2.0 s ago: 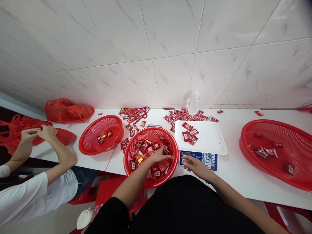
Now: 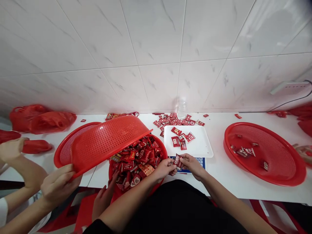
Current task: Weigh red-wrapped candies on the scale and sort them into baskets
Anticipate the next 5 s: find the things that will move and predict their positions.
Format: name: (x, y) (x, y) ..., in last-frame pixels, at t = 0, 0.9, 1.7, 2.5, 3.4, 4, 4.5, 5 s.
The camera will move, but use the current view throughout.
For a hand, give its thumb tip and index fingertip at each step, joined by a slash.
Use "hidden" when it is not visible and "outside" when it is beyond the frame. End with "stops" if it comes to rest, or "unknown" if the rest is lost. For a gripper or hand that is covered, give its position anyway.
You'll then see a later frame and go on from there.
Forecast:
first handful of red candies: (179, 138) (179, 138) (178, 138) (177, 135) (196, 148) (220, 153) (231, 151) (243, 148)
red and white wrapped candy: (178, 161) (182, 155) hidden hidden hidden hidden hidden hidden
left hand: (179, 166)/(177, 166) (170, 167)/(170, 168) (155, 160)/(153, 149) (164, 157)/(165, 149) (183, 144)/(187, 143) (177, 157)/(177, 151) (161, 168)/(160, 153) (154, 153)/(153, 149)
right hand: (181, 158)/(179, 158) (184, 152)/(184, 152) (178, 146)/(180, 136) (177, 142)/(179, 138) (195, 141)/(193, 144) (222, 145)/(220, 145) unknown

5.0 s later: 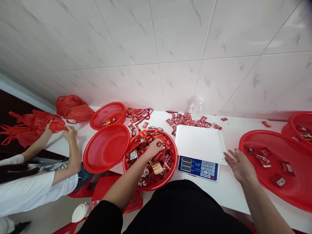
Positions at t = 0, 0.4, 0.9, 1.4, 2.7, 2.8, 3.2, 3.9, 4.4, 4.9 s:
red-wrapped candy: (160, 144) (186, 150) (192, 151) (216, 137) (216, 137) (216, 137) (216, 137) (216, 137) (216, 137) hidden
left hand: (165, 148)/(165, 144) (186, 156)/(187, 142) (185, 152)/(187, 149) (171, 160)/(176, 154) (176, 147)/(176, 144) (172, 152)/(172, 146) (169, 155)/(170, 156) (181, 139)/(180, 141) (194, 147)/(186, 136) (201, 153)/(196, 133)
right hand: (229, 151)/(228, 149) (196, 153)/(190, 151) (197, 151)/(194, 151) (199, 153)/(199, 148) (208, 157)/(206, 154) (207, 157)/(205, 154) (200, 158)/(198, 155) (204, 163)/(202, 160) (215, 145)/(217, 139) (198, 144)/(198, 135)

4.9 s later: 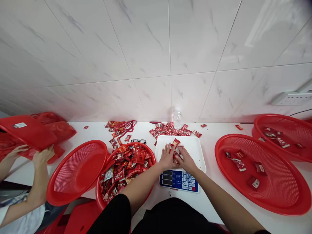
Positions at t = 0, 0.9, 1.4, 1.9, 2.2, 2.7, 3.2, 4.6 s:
second handful of red candies: (175, 151) (178, 154) (182, 155) (176, 159) (167, 165) (150, 168) (88, 163) (85, 174)
dark-framed eyeglasses: (138, 141) (138, 141) (138, 141) (138, 141) (138, 141) (138, 141) (138, 141) (151, 146)
left hand: (180, 167)/(175, 145) (176, 156)/(179, 149) (174, 155)/(172, 154) (171, 150)/(178, 155) (163, 159)/(169, 158) (144, 166)/(147, 161) (67, 166)/(76, 162) (153, 146)/(152, 144)
right hand: (177, 157)/(177, 147) (180, 159)/(178, 149) (181, 156)/(181, 153) (174, 164)/(173, 155) (163, 173)/(164, 157) (150, 185)/(153, 164) (172, 179)/(176, 166) (173, 169)/(175, 160)

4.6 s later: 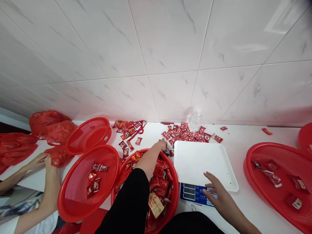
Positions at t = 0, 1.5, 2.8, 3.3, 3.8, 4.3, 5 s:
third handful of red candies: hidden hidden hidden (142, 180) (176, 189) (203, 186) (203, 186)
left hand: (170, 151)/(168, 149) (167, 150)/(170, 149) (159, 189)/(164, 184) (143, 175)/(146, 169) (174, 169)/(173, 165) (159, 171)/(155, 157) (155, 170)/(155, 162)
right hand: (206, 188)/(204, 175) (210, 205)/(206, 188) (202, 211)/(197, 196) (203, 213)/(197, 198) (202, 212)/(196, 197) (205, 211)/(200, 196) (202, 212)/(196, 197)

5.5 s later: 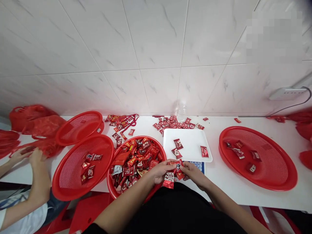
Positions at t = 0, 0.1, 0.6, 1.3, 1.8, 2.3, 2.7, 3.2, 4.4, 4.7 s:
red-wrapped candy: (179, 170) (178, 169) (191, 145) stops
red and white wrapped candy: (169, 180) (168, 179) (170, 175) (193, 156) (194, 154) (189, 151) stops
left hand: (178, 165)/(178, 163) (177, 165)/(176, 164) (172, 163)/(172, 163) (178, 147)/(176, 142) (183, 144)/(182, 142) (166, 151)/(167, 151) (165, 155)/(166, 156) (165, 159)/(166, 160) (172, 151)/(180, 158) (172, 152)/(182, 157)
right hand: (180, 165)/(179, 169) (181, 165)/(181, 169) (195, 154)/(199, 146) (188, 155)/(187, 150) (190, 157)/(188, 150) (192, 152)/(193, 145) (176, 152)/(176, 142) (184, 156)/(183, 143) (169, 162)/(167, 158) (172, 157)/(169, 150)

